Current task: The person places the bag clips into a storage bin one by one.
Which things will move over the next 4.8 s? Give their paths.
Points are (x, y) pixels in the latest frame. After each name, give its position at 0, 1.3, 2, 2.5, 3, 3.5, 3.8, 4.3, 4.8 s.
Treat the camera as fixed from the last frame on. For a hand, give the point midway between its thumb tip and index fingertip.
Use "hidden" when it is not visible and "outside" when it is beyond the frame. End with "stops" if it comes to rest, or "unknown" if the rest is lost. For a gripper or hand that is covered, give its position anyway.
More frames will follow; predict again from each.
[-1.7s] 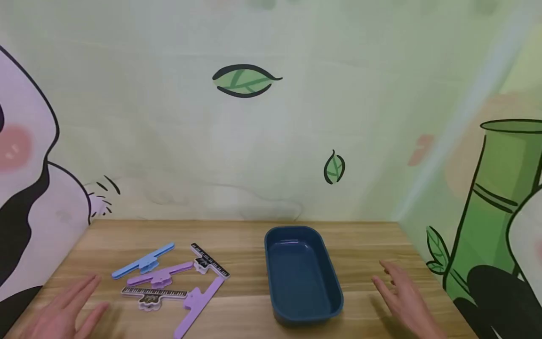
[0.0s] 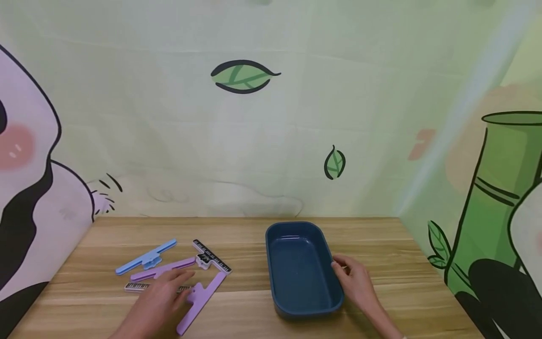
purple bag clip: (202, 300) (202, 300) (202, 301) (204, 302) (204, 298) (207, 292) (210, 286) (215, 274) (220, 270)
left hand: (198, 273) (202, 281) (203, 282) (206, 284) (210, 280) (213, 275) (214, 268) (218, 254) (221, 251)

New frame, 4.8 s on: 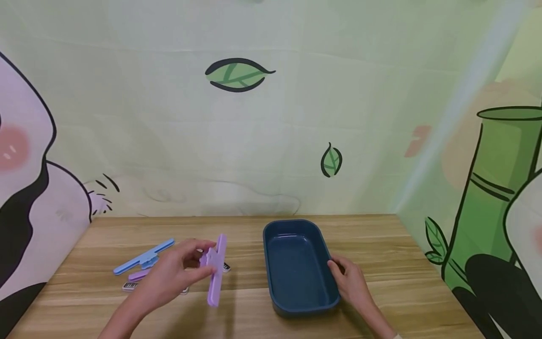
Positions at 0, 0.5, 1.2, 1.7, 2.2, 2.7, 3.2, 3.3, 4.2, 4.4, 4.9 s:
purple bag clip: (217, 268) (222, 266) (237, 263) (255, 257) (277, 257) (296, 258) (309, 256) (310, 256) (314, 263) (315, 265) (314, 269)
left hand: (218, 250) (222, 248) (237, 244) (252, 240) (272, 241) (291, 243) (302, 240) (304, 240) (308, 246) (310, 248) (311, 252)

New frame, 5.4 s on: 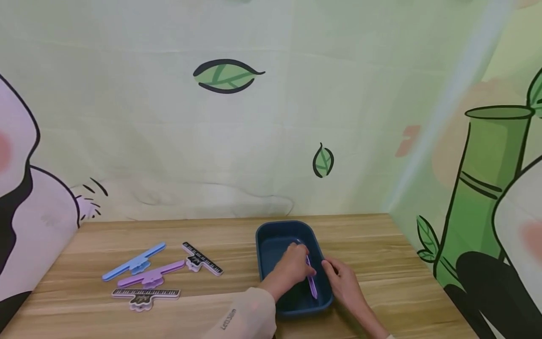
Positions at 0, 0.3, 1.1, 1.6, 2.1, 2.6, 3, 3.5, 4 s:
left hand: (306, 256) (306, 257) (305, 254) (302, 244) (297, 232) (285, 225) (268, 225) (245, 228) (216, 233)

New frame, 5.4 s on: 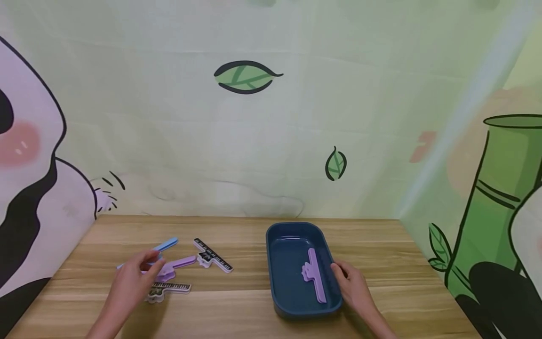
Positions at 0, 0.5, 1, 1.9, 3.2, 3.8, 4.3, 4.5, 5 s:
purple bag clip: (165, 269) (165, 269) (165, 269) (165, 267) (165, 266) (167, 261) (170, 255) (175, 252) (181, 248)
left hand: (168, 249) (169, 254) (171, 257) (174, 265) (174, 265) (172, 259) (172, 251) (175, 248) (181, 244)

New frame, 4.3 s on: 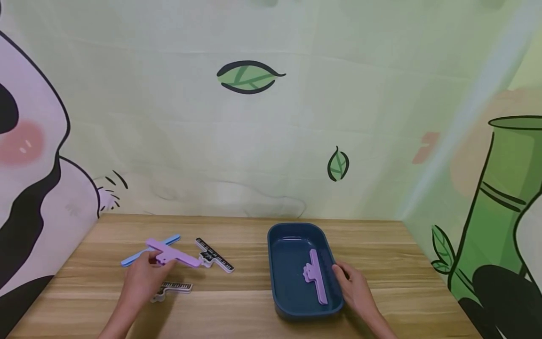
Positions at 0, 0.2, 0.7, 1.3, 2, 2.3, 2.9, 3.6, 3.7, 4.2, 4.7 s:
purple bag clip: (172, 254) (176, 252) (182, 247) (187, 244) (186, 236) (183, 233) (192, 239) (217, 241) (222, 243) (239, 245) (254, 248)
left hand: (173, 250) (177, 248) (183, 243) (186, 239) (185, 231) (183, 228) (191, 231) (215, 231) (219, 232) (234, 234) (249, 238)

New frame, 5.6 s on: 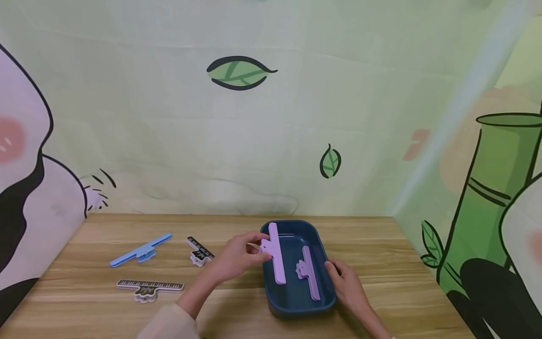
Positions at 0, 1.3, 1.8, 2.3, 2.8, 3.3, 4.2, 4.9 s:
purple bag clip: (274, 252) (293, 256) (294, 261) (293, 265) (294, 267) (300, 267) (309, 271) (309, 271)
left hand: (268, 241) (286, 244) (289, 247) (291, 249) (293, 251) (297, 251) (296, 249) (291, 238)

